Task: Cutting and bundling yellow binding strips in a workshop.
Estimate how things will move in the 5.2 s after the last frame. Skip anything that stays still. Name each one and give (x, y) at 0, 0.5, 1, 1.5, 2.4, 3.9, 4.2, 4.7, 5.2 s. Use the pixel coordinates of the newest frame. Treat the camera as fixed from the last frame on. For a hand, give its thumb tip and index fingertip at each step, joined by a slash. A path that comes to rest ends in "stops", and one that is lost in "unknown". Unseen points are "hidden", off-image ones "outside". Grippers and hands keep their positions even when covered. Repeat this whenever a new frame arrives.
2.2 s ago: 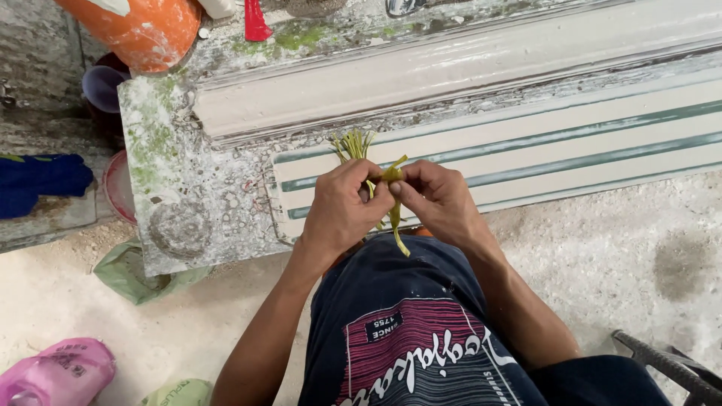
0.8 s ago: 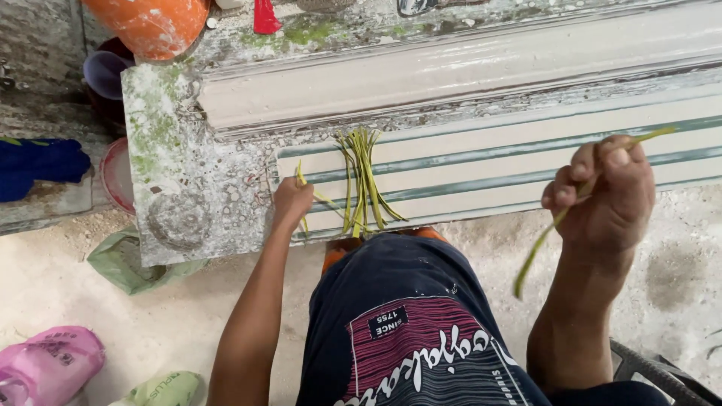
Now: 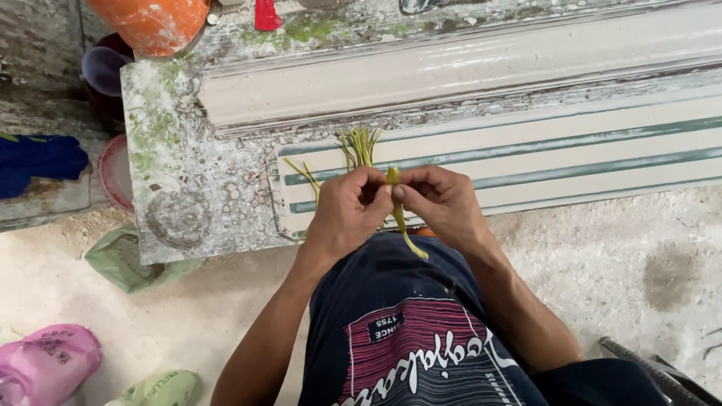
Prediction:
yellow binding strip: (397, 209) (392, 195) (392, 214) (427, 187) (448, 173) (384, 197) (383, 199) (381, 198) (398, 199)
yellow binding strip: hidden hidden hidden (342, 181) (318, 177) stops
left hand: (393, 190)/(390, 193) (388, 198)/(386, 197) (385, 204)/(381, 205) (353, 183)/(349, 188) (408, 218)/(413, 223) (373, 186)/(376, 201) (388, 191)/(373, 195) (378, 188)/(359, 180) (399, 208)/(397, 188)
right hand: (390, 191)/(392, 181) (395, 195)/(395, 197) (393, 203)/(395, 209) (425, 191)/(418, 198) (462, 149)/(447, 148) (399, 202)/(392, 197) (389, 198)/(393, 197) (390, 197)/(382, 195) (399, 187)/(400, 189)

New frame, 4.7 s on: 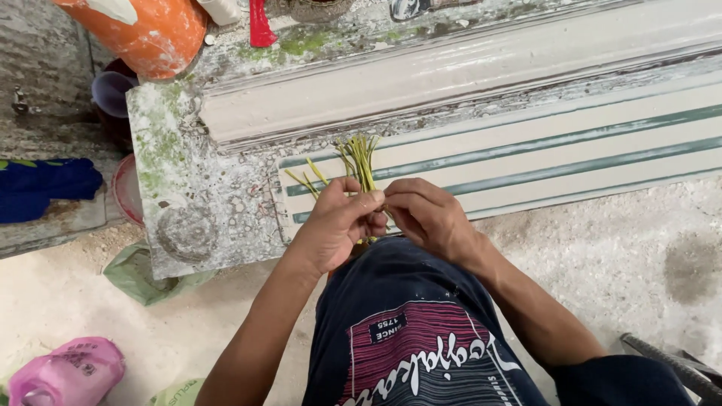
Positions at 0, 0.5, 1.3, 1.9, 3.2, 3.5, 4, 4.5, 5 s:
yellow binding strip: (381, 204) (396, 205) (384, 217) (377, 206) (350, 221) (309, 229) (312, 263) (365, 240) (393, 214)
left hand: (378, 194)/(360, 185) (398, 215)/(397, 195) (382, 215)/(380, 215) (362, 190)/(371, 194) (368, 222)/(368, 228) (333, 198)/(330, 200) (360, 230)/(360, 232) (393, 238)/(387, 246) (364, 199)/(361, 199)
right hand: (390, 204)/(383, 202) (399, 192)/(401, 194) (396, 215)/(389, 216) (397, 231)/(368, 211) (380, 198)/(382, 191) (357, 228)/(362, 228) (380, 234)/(388, 236) (393, 205)/(404, 213) (391, 214)/(407, 222)

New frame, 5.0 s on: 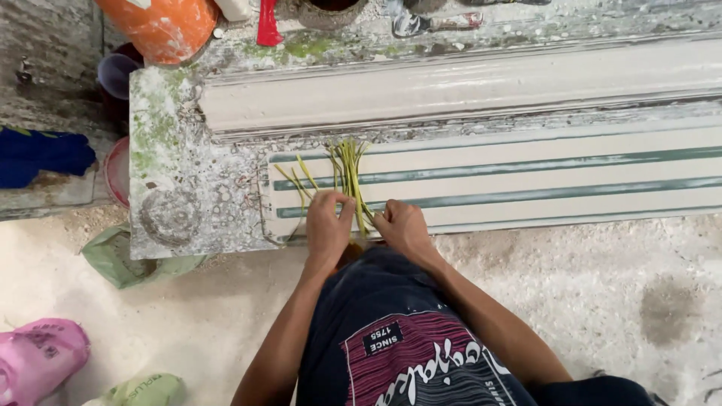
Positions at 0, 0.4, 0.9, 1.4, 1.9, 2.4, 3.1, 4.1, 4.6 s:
yellow binding strip: (369, 212) (388, 220) (414, 194) (420, 196) stops
yellow binding strip: (298, 191) (298, 191) (298, 191) (293, 203) (395, 217) (442, 214) (476, 218) (430, 247) (425, 247)
left hand: (350, 200)/(347, 199) (380, 230)/(379, 239) (312, 212)/(305, 206) (292, 218)/(286, 222) (385, 250)/(383, 236) (422, 270)/(399, 226) (436, 261)/(433, 271) (426, 249)/(423, 235) (409, 239)/(412, 245)
right hand: (376, 219)/(390, 228) (385, 218)/(391, 216) (424, 187)/(429, 192) (442, 190)/(445, 188) (401, 189)/(385, 189) (444, 201)/(429, 198) (489, 196)/(475, 190) (437, 250)/(433, 249) (430, 246)/(433, 245)

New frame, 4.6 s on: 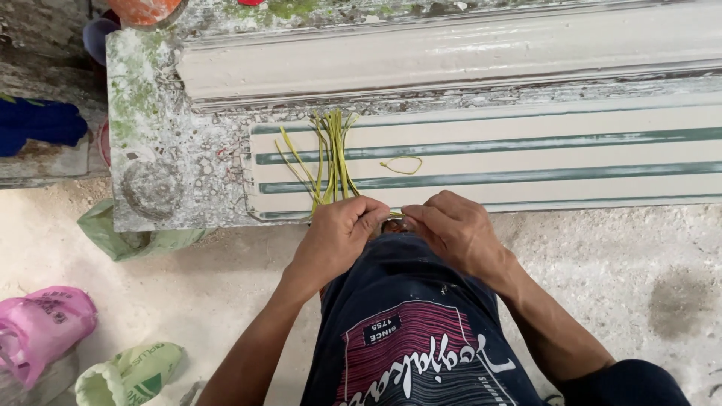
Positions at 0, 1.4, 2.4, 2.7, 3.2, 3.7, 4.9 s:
yellow binding strip: (395, 213) (381, 209) (381, 224) (375, 210) (384, 201) (412, 188) (379, 182)
left hand: (383, 207)/(387, 215) (383, 220)/(368, 207) (379, 227)/(372, 226) (368, 206)/(365, 206) (367, 195)/(371, 198) (411, 194)/(411, 200) (368, 166)/(361, 173)
right hand: (407, 217)/(412, 217) (388, 208)/(389, 206) (390, 229)/(384, 221) (378, 215)/(382, 210) (394, 223)/(399, 219) (408, 187)/(411, 170) (396, 198)/(393, 197)

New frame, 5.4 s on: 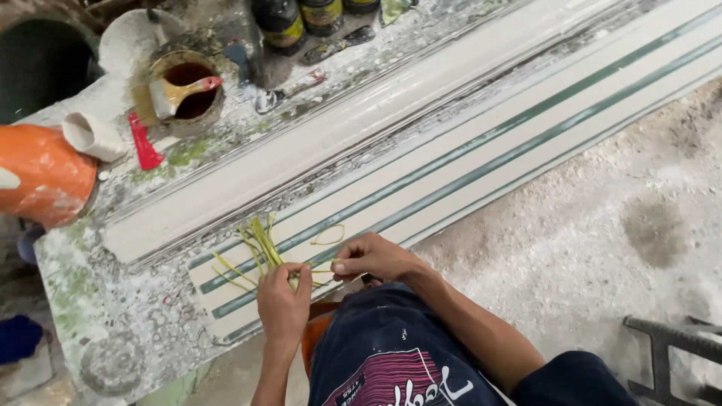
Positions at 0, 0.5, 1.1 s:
yellow binding strip: (322, 274) (334, 258) (344, 261)
left hand: (308, 270)/(302, 273) (331, 275)/(333, 286) (350, 273)/(347, 284)
right hand: (335, 270)/(338, 272) (331, 253)/(339, 245) (336, 249)/(350, 252)

